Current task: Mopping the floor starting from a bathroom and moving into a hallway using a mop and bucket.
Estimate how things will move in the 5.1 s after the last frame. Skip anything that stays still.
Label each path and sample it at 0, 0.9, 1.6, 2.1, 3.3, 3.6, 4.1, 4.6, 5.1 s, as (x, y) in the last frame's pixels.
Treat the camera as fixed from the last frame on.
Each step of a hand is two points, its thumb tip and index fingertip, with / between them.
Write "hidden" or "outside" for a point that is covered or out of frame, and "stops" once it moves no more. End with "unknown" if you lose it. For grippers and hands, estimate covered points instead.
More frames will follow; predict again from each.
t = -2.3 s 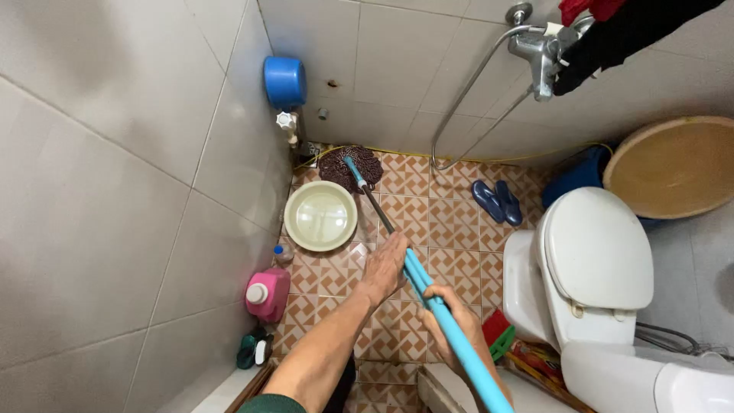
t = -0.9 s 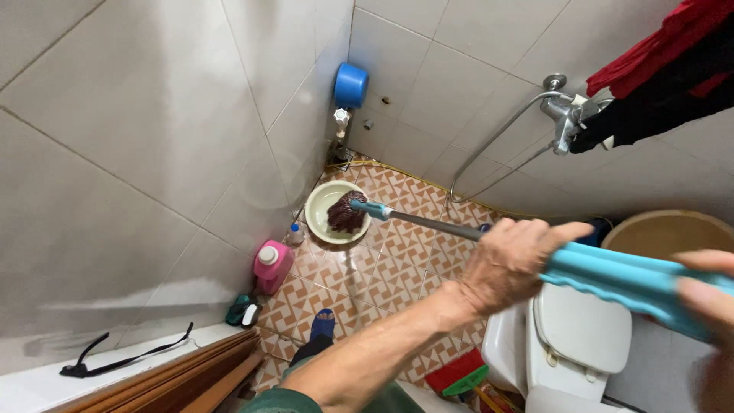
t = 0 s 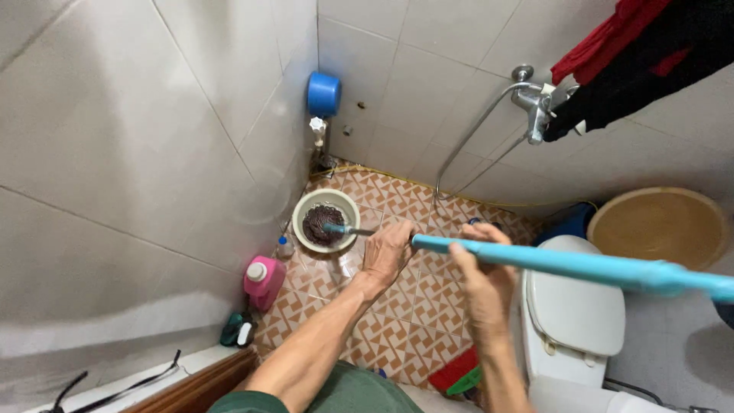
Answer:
string mop with turquoise handle: (349, 229) (352, 212) (336, 206) (332, 185) (347, 191) (355, 208) (380, 216) (379, 213) (375, 219)
left hand: (413, 244)/(412, 239) (407, 235)/(413, 224) (396, 221)/(405, 210) (419, 191)/(436, 172) (369, 233)/(366, 216) (348, 246)/(342, 233) (353, 224)/(354, 220) (353, 224)/(347, 222) (348, 231)/(350, 218)
right hand: (454, 242)/(480, 225) (414, 202)/(417, 197) (395, 193)/(410, 200) (436, 178)/(452, 167) (411, 172)/(429, 158) (390, 194)/(399, 189) (375, 212)/(378, 215) (382, 209)/(385, 207) (377, 218)/(376, 221)

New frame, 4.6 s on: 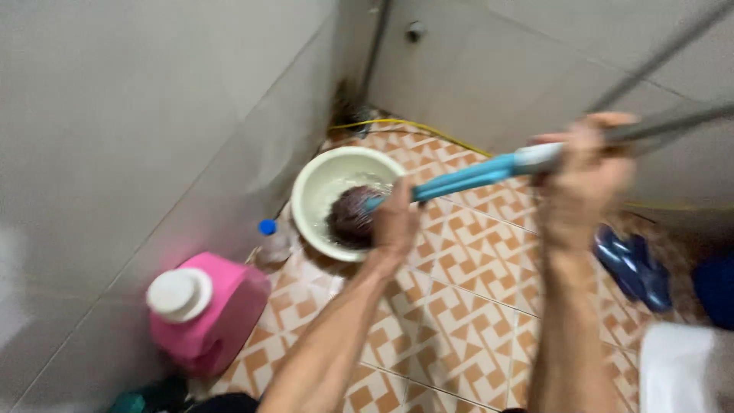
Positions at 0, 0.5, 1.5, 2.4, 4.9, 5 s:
string mop with turquoise handle: (534, 158) (504, 181) (479, 186) (655, 178) (580, 171) (564, 169)
left hand: (427, 199)/(416, 192) (411, 216)/(419, 186) (393, 217)/(396, 201) (459, 173)/(444, 176) (448, 181)/(433, 177) (436, 181)/(422, 178)
right hand: (582, 125)/(593, 121) (556, 158)/(538, 174) (507, 160)/(504, 173) (685, 165)/(629, 150) (597, 158)/(567, 148) (579, 159)/(551, 147)

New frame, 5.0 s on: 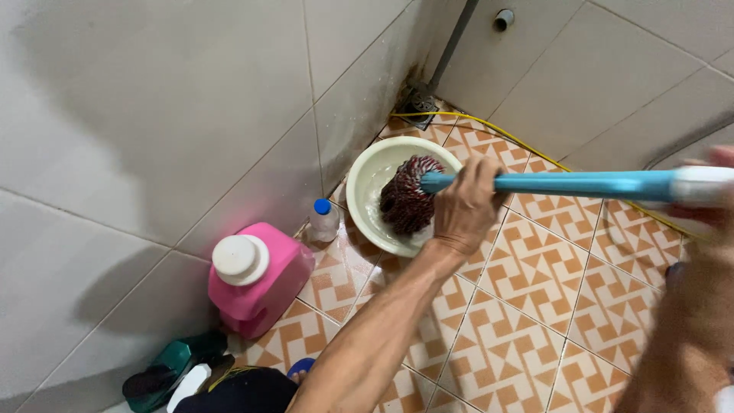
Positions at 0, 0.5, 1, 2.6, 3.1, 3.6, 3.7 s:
string mop with turquoise handle: (694, 186) (527, 184) (624, 209) (665, 187) (584, 169) (594, 181) (600, 180)
left hand: (515, 180)/(498, 174) (438, 199)/(447, 182) (477, 207)/(476, 195) (540, 195)/(522, 182) (483, 190)/(469, 176) (482, 207)/(467, 175) (473, 208)/(464, 191)
right hand: (728, 175)/(683, 157) (552, 174)/(579, 170) (615, 180)/(611, 194) unknown

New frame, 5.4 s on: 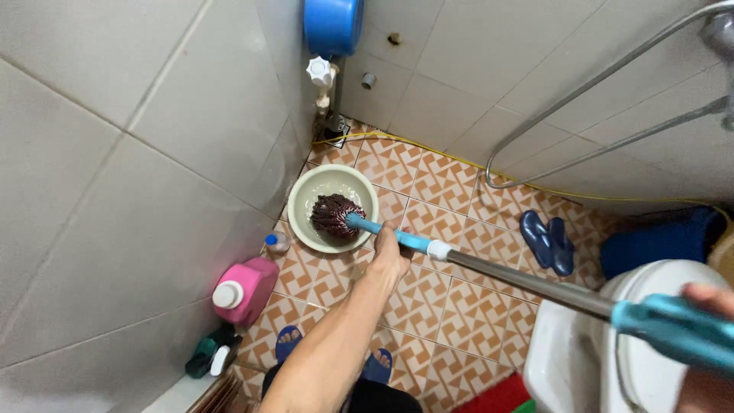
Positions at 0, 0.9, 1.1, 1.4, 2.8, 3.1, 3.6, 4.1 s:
string mop with turquoise handle: (438, 250) (470, 279) (467, 286) (457, 312) (410, 358) (423, 374) (431, 372) (424, 386)
left hand: (398, 223)/(395, 225) (408, 233)/(408, 243) (400, 243)/(391, 248) (386, 257)/(412, 254) (403, 278)/(396, 292) (409, 309)/(401, 312) (392, 306)/(388, 313) (395, 287)/(391, 301)
right hand: (732, 332)/(703, 289) outside/(673, 353) outside outside outside outside outside outside

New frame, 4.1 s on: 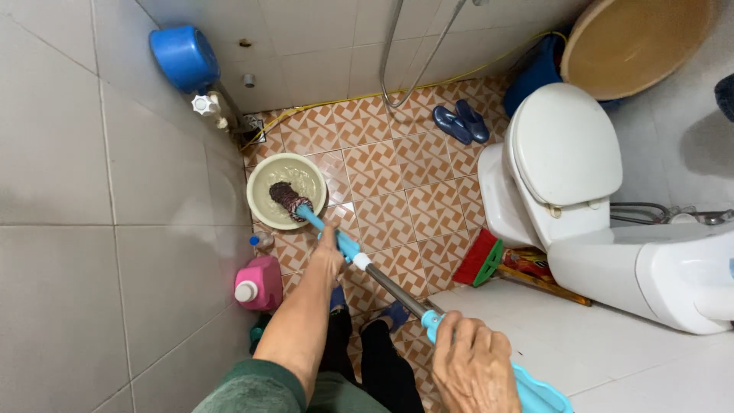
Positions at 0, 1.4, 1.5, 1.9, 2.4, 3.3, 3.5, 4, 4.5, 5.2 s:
string mop with turquoise handle: (361, 262) (365, 258) (366, 253) (370, 245) (373, 264) (384, 274) (381, 277) (376, 283) (395, 260) (442, 261)
left hand: (339, 221)/(340, 231) (347, 227)/(344, 228) (344, 223)/(341, 229) (353, 216)/(350, 218) (358, 227)/(359, 237) (365, 232)/(369, 242) (363, 236)/(364, 247) (355, 240)/(360, 249) (379, 225)/(375, 229) (420, 218)/(420, 225)
right hand: (453, 332)/(460, 316) (469, 328)/(475, 318) (459, 321)/(473, 310) (477, 307)/(482, 281) (459, 349)/(489, 349) (491, 392)/(461, 369) (459, 371)/(495, 391) (454, 373)/(492, 392) (429, 373)/(438, 328) (488, 278)/(486, 274)

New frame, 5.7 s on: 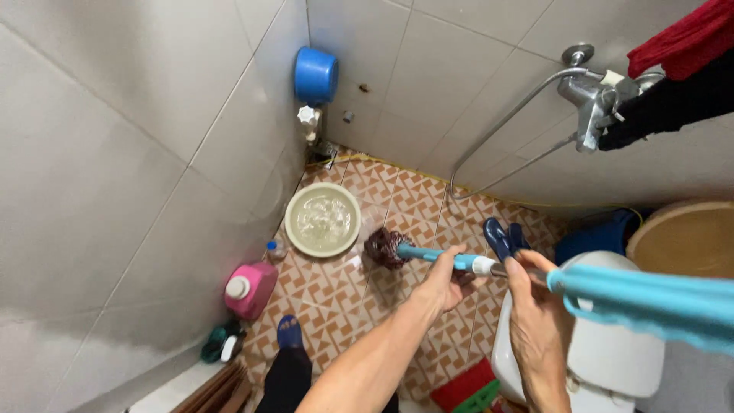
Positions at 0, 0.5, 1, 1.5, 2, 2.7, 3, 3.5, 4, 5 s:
string mop with turquoise handle: (483, 266) (435, 185) (421, 174) (418, 185) (409, 195) stops
pale green plastic basin: (322, 219) (322, 219) (322, 219) (322, 219) (323, 218) (325, 198) (326, 195) stops
left hand: (466, 246)/(465, 259) (422, 184)/(438, 200) (410, 184)/(425, 197) (319, 252)/(313, 257) (322, 240)/(322, 238) (321, 208)/(320, 209) (319, 204)/(322, 203) (321, 203)/(323, 204) (321, 202)/(324, 204) (324, 200)/(328, 199)
right hand: (515, 263)/(519, 257) (433, 169)/(437, 172) (417, 162)/(423, 162) (409, 179)/(418, 177) (365, 238)/(379, 228) (338, 243)/(347, 230) (335, 247)/(343, 232) (338, 253)/(345, 236) (393, 242)/(394, 244) (368, 249)/(368, 248)

